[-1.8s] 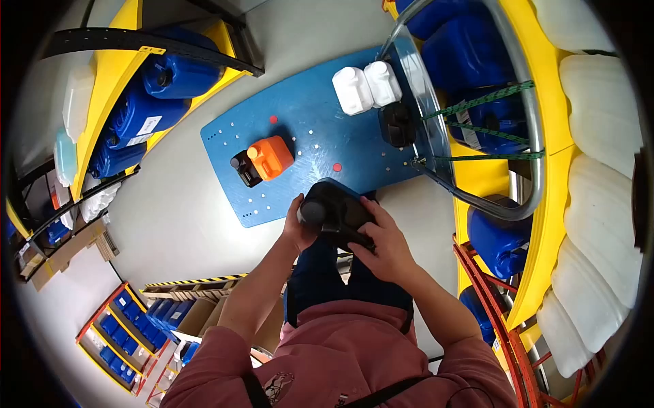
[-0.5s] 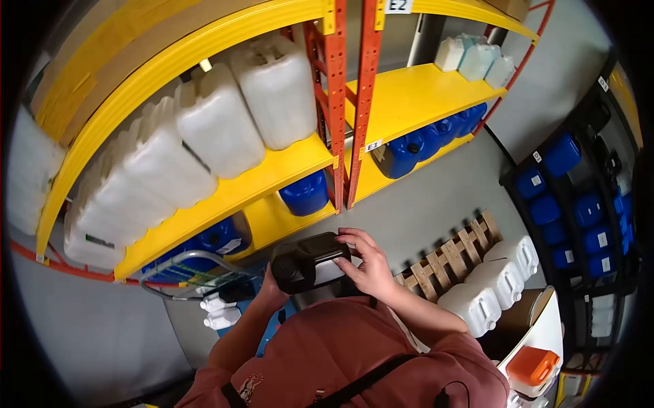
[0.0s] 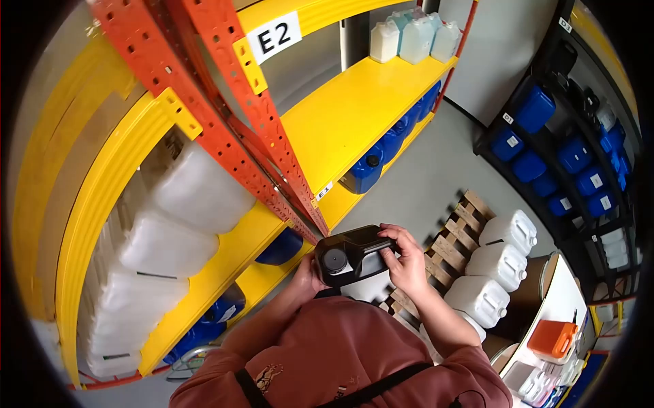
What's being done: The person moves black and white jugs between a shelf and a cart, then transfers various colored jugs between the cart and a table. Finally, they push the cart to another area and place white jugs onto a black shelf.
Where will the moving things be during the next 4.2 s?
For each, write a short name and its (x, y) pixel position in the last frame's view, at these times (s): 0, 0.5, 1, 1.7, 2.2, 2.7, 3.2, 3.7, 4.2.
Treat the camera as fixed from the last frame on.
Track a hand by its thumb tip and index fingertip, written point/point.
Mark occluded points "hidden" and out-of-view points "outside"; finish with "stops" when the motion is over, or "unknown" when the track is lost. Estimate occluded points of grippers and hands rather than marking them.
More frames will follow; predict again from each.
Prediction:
black plastic jug: (355, 255) (405, 186) (440, 115) (402, 65) (375, 51) (372, 48) (370, 49) (371, 56) (381, 53)
left hand: (307, 249)/(334, 250) (368, 171)/(382, 184) (428, 107)/(416, 107) (401, 79)/(384, 64) (372, 59)/(355, 49) (367, 55)/(354, 45) (363, 56)/(350, 44) (358, 60)/(345, 47) (398, 120)/(387, 117)
right hand: (384, 248)/(383, 233) (436, 177)/(439, 169) (455, 111)/(455, 103) (408, 58)/(406, 52) (438, 81)/(436, 77) (444, 90)/(441, 87) (442, 93)/(440, 91) (436, 94)/(434, 92) (426, 106)/(421, 106)

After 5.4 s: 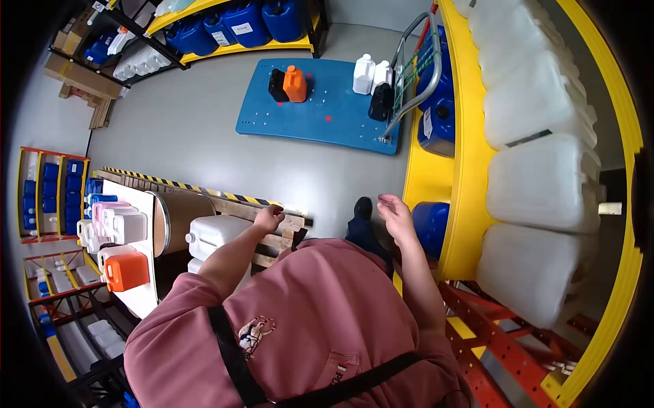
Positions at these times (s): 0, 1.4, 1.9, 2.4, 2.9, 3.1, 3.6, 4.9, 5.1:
black plastic jug: (381, 102) (375, 86) (368, 67) (349, 26) (387, 204) (382, 331) outside outside outside
left hand: (283, 215)/(280, 209) (267, 130)/(264, 136) (279, 102)/(277, 106) (332, 68)/(332, 81) (367, 194)/(380, 203) (413, 255)/(388, 269) (395, 366)/(374, 362) outside outside
right hand: (379, 202)/(380, 197) (378, 103)/(385, 110) (370, 88)/(376, 95) (351, 72)/(358, 71) (380, 228)/(398, 232) (377, 336)/(394, 354) outside outside outside

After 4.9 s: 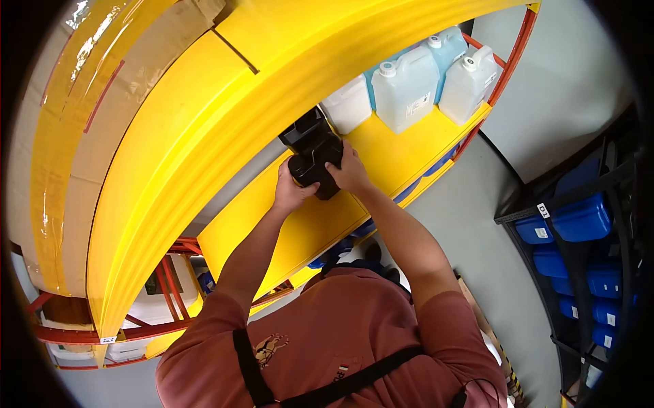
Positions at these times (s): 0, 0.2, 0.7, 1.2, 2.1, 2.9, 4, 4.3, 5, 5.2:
black plastic jug: (318, 165) (317, 152) (321, 157) (316, 153) stops
white plastic jug: (219, 375) (219, 375) (219, 375) (219, 375) (219, 375) (219, 375) (210, 388) (204, 398) (206, 389) (209, 385)
left hand: (316, 185)/(298, 158) (315, 168)/(295, 139) (306, 179)/(278, 162) (291, 317)/(290, 314) outside outside outside outside (204, 387)/(201, 377) (210, 388)/(201, 370)
right hand: (328, 162)/(346, 138) (330, 158)/(347, 133) (333, 174)/(347, 147) (314, 294)/(306, 284) (234, 387)/(234, 385) (214, 389)/(216, 386) (210, 389)/(209, 385) (204, 397)/(204, 393) (214, 391)/(213, 386) (222, 389)/(219, 384)

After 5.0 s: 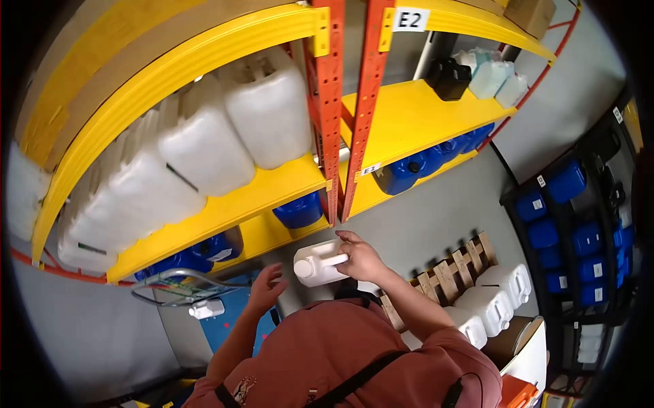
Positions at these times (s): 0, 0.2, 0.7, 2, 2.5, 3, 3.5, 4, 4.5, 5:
white plastic jug: (322, 263) (366, 230) (437, 197) (484, 95) (479, 89) (475, 83) stops
left hand: (287, 283)/(279, 266) (353, 246)/(347, 210) (427, 199)/(442, 174) (493, 96)/(478, 81) (492, 96)/(475, 85) (475, 127)/(462, 123) (460, 176)/(447, 182) (448, 237)/(439, 246) (438, 290)/(436, 294) (397, 319)/(397, 322)
right hand: (339, 266)/(338, 256) (387, 234)/(385, 224) (452, 198)/(457, 193) (494, 87)/(493, 84) (494, 85)/(487, 72) (490, 83)/(482, 66) (490, 81)/(484, 63) (469, 145)/(457, 135) (398, 213)/(376, 213) (298, 294)/(280, 296)

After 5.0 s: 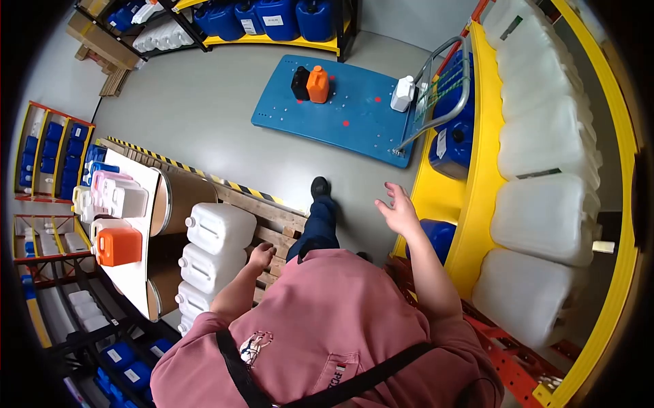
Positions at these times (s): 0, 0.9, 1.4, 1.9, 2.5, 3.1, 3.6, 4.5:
white plastic jug: (403, 94) (403, 94) (402, 92) (391, 66) (380, 125) (338, 337) outside outside
left hand: (274, 248)/(271, 245) (274, 139)/(269, 143) (302, 104)/(298, 107) (349, 66)/(349, 65) (352, 110)/(408, 107) (328, 312)/(376, 337) (346, 404)/outside outside
right hand: (378, 201)/(388, 183) (400, 92)/(407, 95) (402, 93)/(403, 98) (396, 73)/(400, 76) (371, 134)/(384, 141) (321, 358)/(329, 370) outside outside

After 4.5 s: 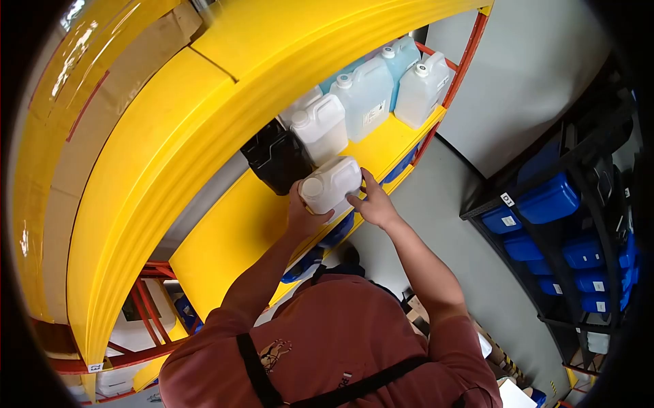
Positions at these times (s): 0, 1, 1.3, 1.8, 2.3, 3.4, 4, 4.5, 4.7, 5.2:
white plastic jug: (331, 187) (339, 150) (341, 157) stops
left hand: (332, 213)/(306, 181) (345, 170)/(310, 150) (330, 213)/(313, 205) (319, 326)/(313, 327) (347, 405)/(350, 404) outside outside outside outside outside
right hand: (350, 196)/(363, 168) (361, 156)/(363, 133) (374, 201)/(368, 180) (333, 280)/(322, 274) (284, 385)/(277, 381) (165, 402)/(156, 402) (155, 393)/(145, 388) outside stops

